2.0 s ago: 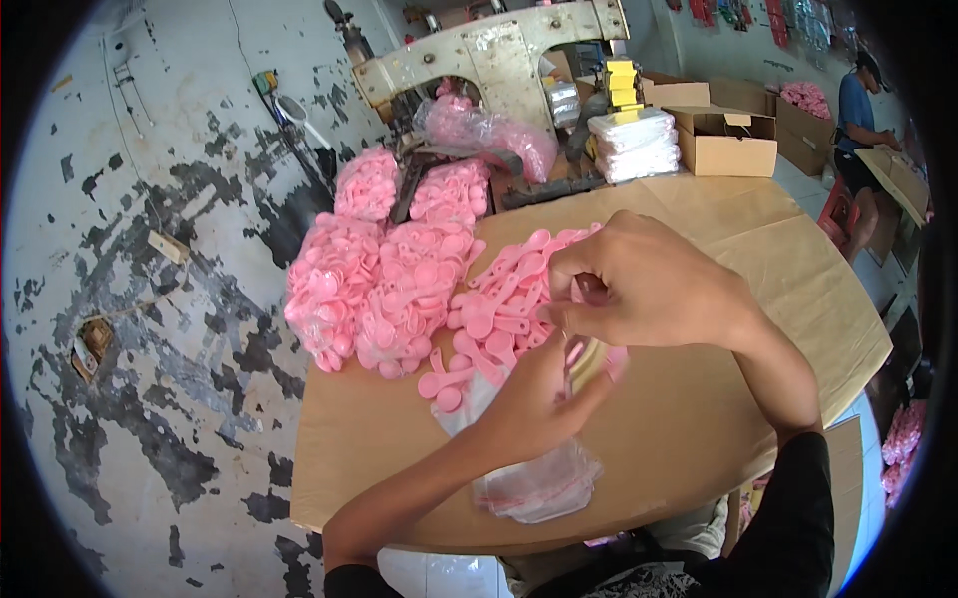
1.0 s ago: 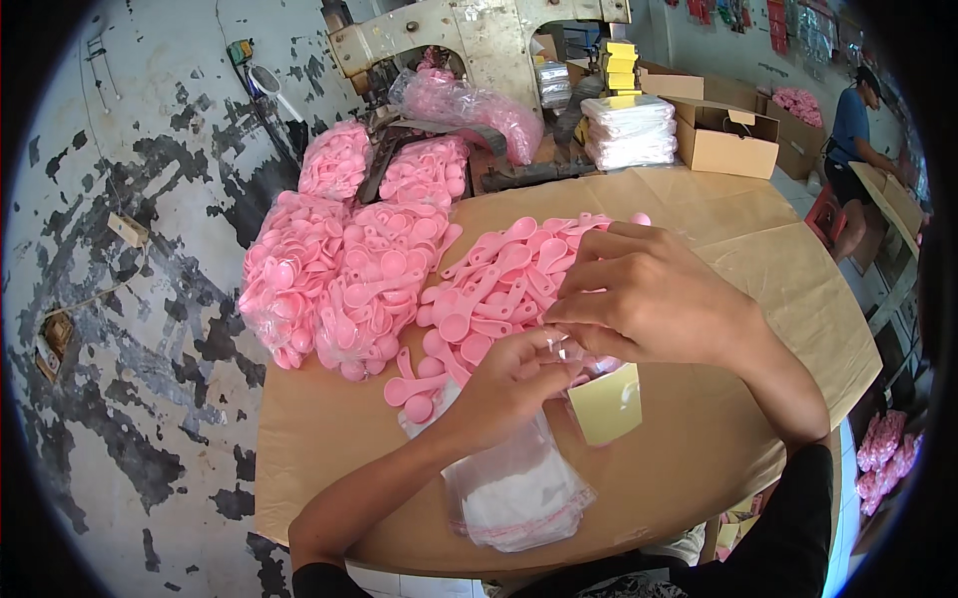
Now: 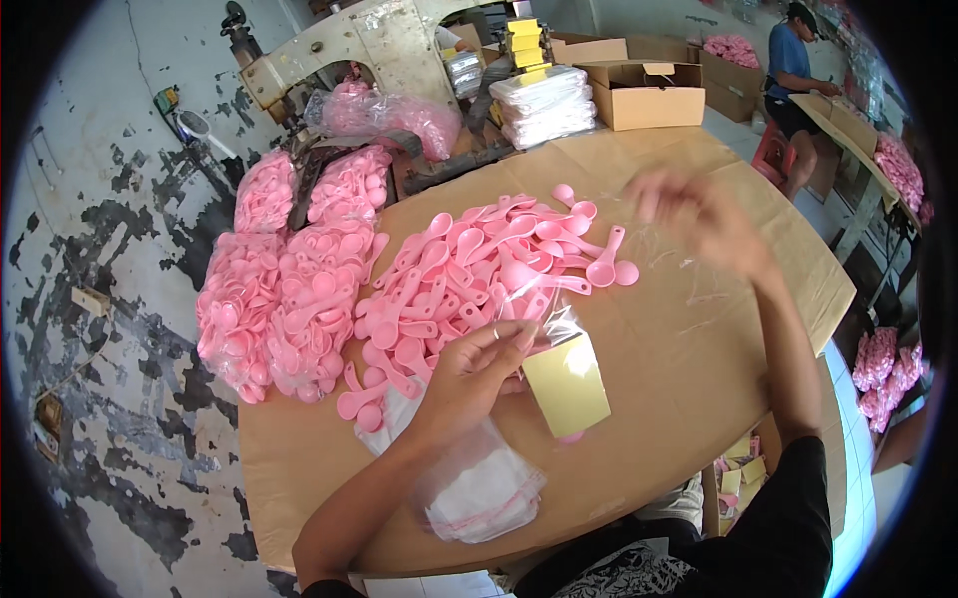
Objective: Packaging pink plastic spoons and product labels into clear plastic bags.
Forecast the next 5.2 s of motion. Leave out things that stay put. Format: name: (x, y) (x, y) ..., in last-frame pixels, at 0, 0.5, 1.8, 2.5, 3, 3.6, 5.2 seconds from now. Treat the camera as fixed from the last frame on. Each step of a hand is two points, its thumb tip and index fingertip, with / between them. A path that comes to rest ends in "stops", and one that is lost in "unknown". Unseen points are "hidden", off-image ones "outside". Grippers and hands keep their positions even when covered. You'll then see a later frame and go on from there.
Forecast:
clear bag with yellow-backed card and pink spoon: (563, 377) (569, 370) (573, 363) (817, 279) hidden hidden hidden
stack of blue printed label cards: (522, 28) (522, 28) (522, 28) (522, 28) (522, 28) (522, 28) (590, 401)
left hand: (528, 335)/(542, 326) (525, 320)/(545, 317) (545, 357)/(536, 343) (466, 385)/(475, 354) (368, 405)/(363, 387) (403, 432)/(380, 374) (585, 444)/(568, 366)
right hand: (651, 212)/(637, 202) (572, 339)/(552, 324) (615, 312)/(597, 320) (831, 293)/(839, 267) (797, 442)/(794, 446) (643, 49)/(636, 35) (632, 427)/(610, 387)

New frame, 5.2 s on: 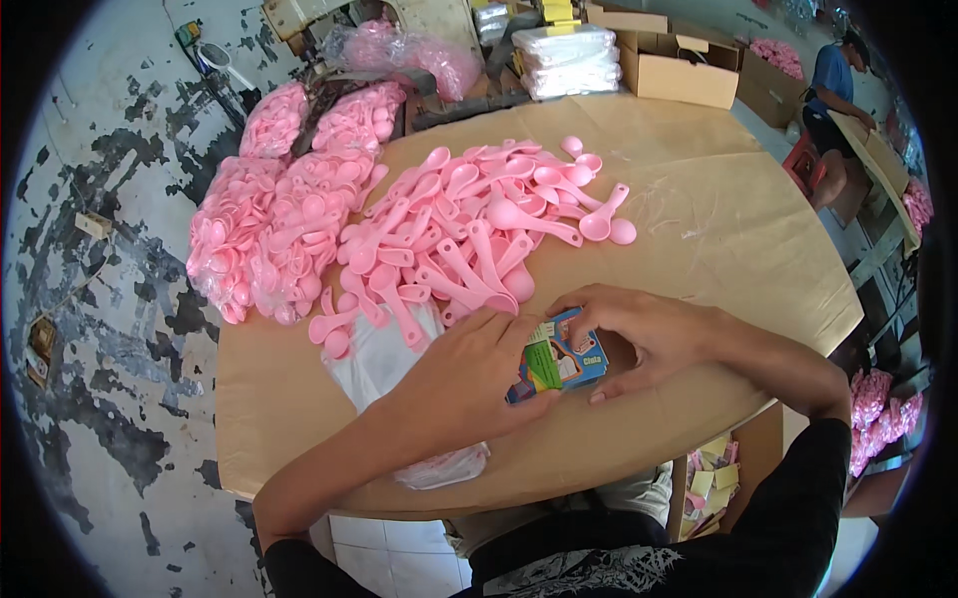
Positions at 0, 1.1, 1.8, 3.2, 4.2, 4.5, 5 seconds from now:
stack of blue printed label cards: (557, 357) (551, 351) (550, 349) (560, 339) (541, 345) (540, 360) (535, 366)
left hand: (543, 402)/(536, 314) (536, 413)/(533, 322) (528, 409)/(524, 324) (523, 399)/(517, 320) (530, 402)/(524, 321) stops
right hand: (597, 393)/(577, 343) (607, 389)/(596, 351) (625, 377)/(604, 323) (627, 376)/(606, 332) (635, 378)/(608, 325) (584, 392)/(565, 355) (573, 396)/(550, 348)

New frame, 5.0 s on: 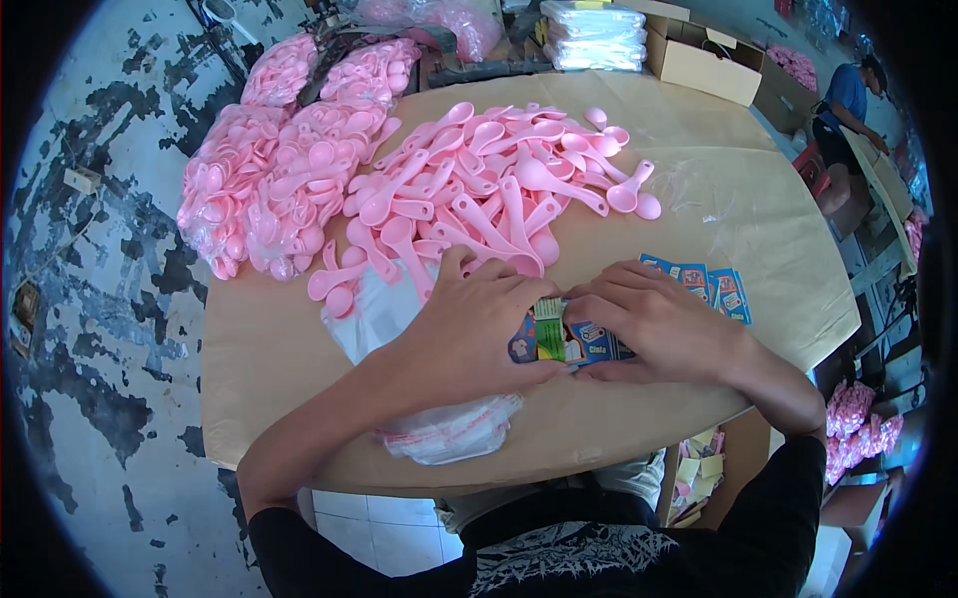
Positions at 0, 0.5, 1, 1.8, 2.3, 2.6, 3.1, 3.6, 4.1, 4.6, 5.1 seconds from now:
stack of blue printed label cards: (569, 333) (561, 337) (561, 339) (569, 337) (575, 336) (579, 343) (594, 328) (599, 266) (715, 221) (691, 293) (652, 306)
green and yellow paper band: (549, 330) (536, 348) (538, 366) (524, 363) (527, 369) (527, 371) (525, 357) (513, 332) (279, 508) hidden hidden
left hand: (554, 377)/(552, 292) (542, 384)/(558, 307) (518, 353)/(533, 334) (500, 378)/(517, 349) (504, 363)/(517, 359) (502, 369)/(515, 359) (496, 362)/(508, 335) (485, 327)/(502, 312) (299, 437)/(279, 425) (318, 503)/(307, 506) (215, 452)/(188, 411)
right hand: (595, 369)/(576, 318) (599, 371)/(564, 334) (602, 368)/(564, 341) (605, 370)/(572, 343) (589, 381)/(575, 343) (592, 380)/(579, 340) (621, 375)/(608, 324) (621, 316)/(622, 261) (723, 315)/(740, 224) (698, 345)/(709, 290) (670, 344)/(675, 299)

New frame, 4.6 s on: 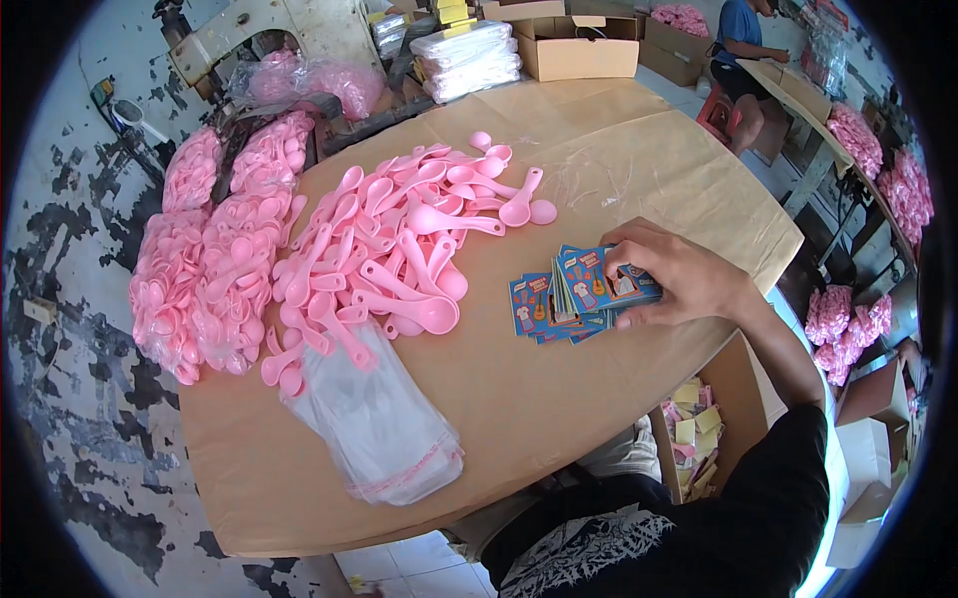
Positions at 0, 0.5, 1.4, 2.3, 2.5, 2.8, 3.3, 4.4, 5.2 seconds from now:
stack of blue printed label cards: (602, 280) (568, 304) (578, 312) (574, 310) (573, 318) (571, 310) (584, 310) (574, 344) (582, 315)
left hand: (346, 573)/(336, 579) (222, 538)/(190, 508) (545, 363)/(559, 260) (517, 321)/(540, 249) (552, 327)/(552, 258) (582, 335)/(570, 283) (576, 345)/(550, 293) (600, 362)/(560, 304) (564, 346)/(558, 289)
right hand: (626, 324)/(618, 271) (599, 333)/(585, 291) (610, 346)/(575, 309) (605, 355)/(582, 305) (598, 347)/(577, 313) (614, 317)/(591, 283) (618, 340)/(608, 253) (613, 348)/(613, 264) (594, 342)/(587, 275)

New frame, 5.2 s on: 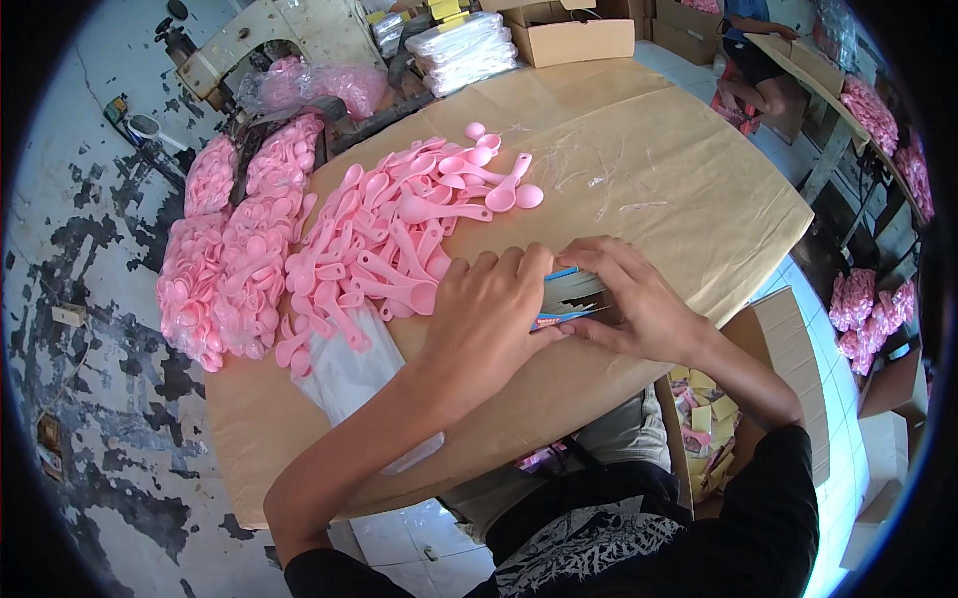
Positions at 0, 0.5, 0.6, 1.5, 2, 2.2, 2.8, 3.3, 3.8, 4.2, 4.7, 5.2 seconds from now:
stack of blue printed label cards: (563, 296) (535, 292) (538, 292) (517, 293) (531, 310) (528, 303) (543, 305) (539, 311) (532, 341) stops
left hand: (548, 327)/(535, 271) (523, 334)/(503, 261) (528, 332)/(511, 266) (514, 335)/(468, 199) (504, 359)/(447, 249) (510, 365)/(461, 260) (501, 367)/(486, 244) (543, 346)/(480, 254) (508, 381)/(498, 317) (503, 374)/(489, 309) (501, 372)/(498, 315) (493, 377)/(493, 327)
right hand: (580, 323)/(565, 256) (559, 322)/(545, 242) (558, 325)/(544, 237) (530, 334)/(516, 234) (547, 340)/(527, 264) (550, 352)/(542, 243) (550, 340)/(544, 269) (550, 343)/(555, 241) (552, 364)/(544, 294) (568, 354)/(549, 302) (661, 168)/(641, 145) (618, 235)/(592, 240)

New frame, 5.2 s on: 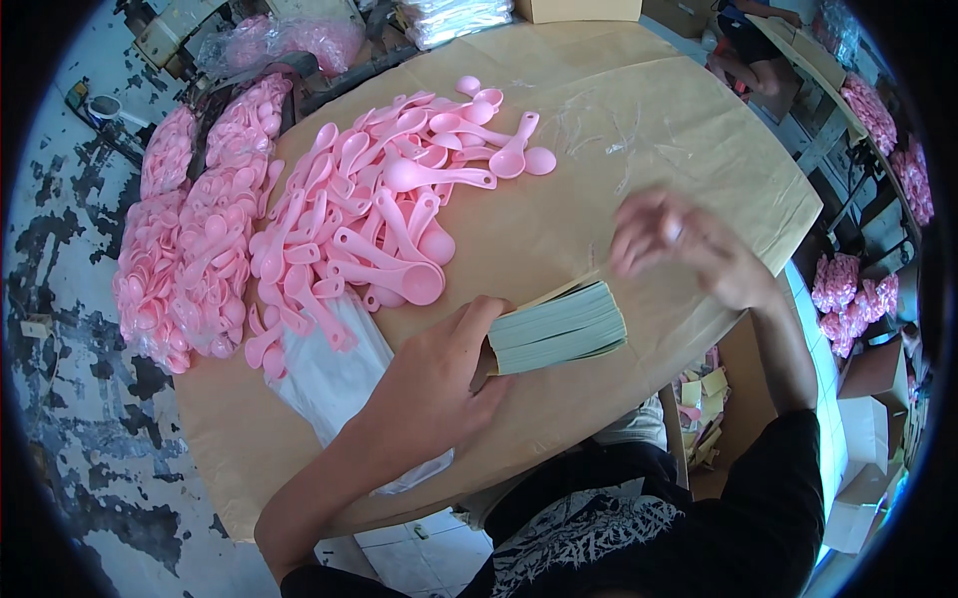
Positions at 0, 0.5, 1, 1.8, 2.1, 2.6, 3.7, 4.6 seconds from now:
stack of blue printed label cards: (557, 329) (555, 335) (554, 332) (560, 354) (554, 348) (545, 311) (529, 304) (434, 336)
empty clear plastic bag: (337, 374) (337, 374) (337, 374) (337, 374) (337, 374) (337, 374) (337, 374) (419, 400)
left hand: (507, 378)/(506, 319) (505, 386)/(506, 320) (503, 384)/(502, 322) (514, 391)/(515, 311) (507, 380)/(501, 304) (496, 366)/(480, 302) (487, 352)/(466, 272) (369, 419)/(361, 412)
right hand: (659, 216)/(621, 218) (607, 265)/(581, 251) (580, 364)/(546, 274) (585, 370)/(546, 301) (575, 364)/(543, 294) (569, 365)/(545, 265) (566, 340)/(503, 249) (403, 351)/(406, 341)

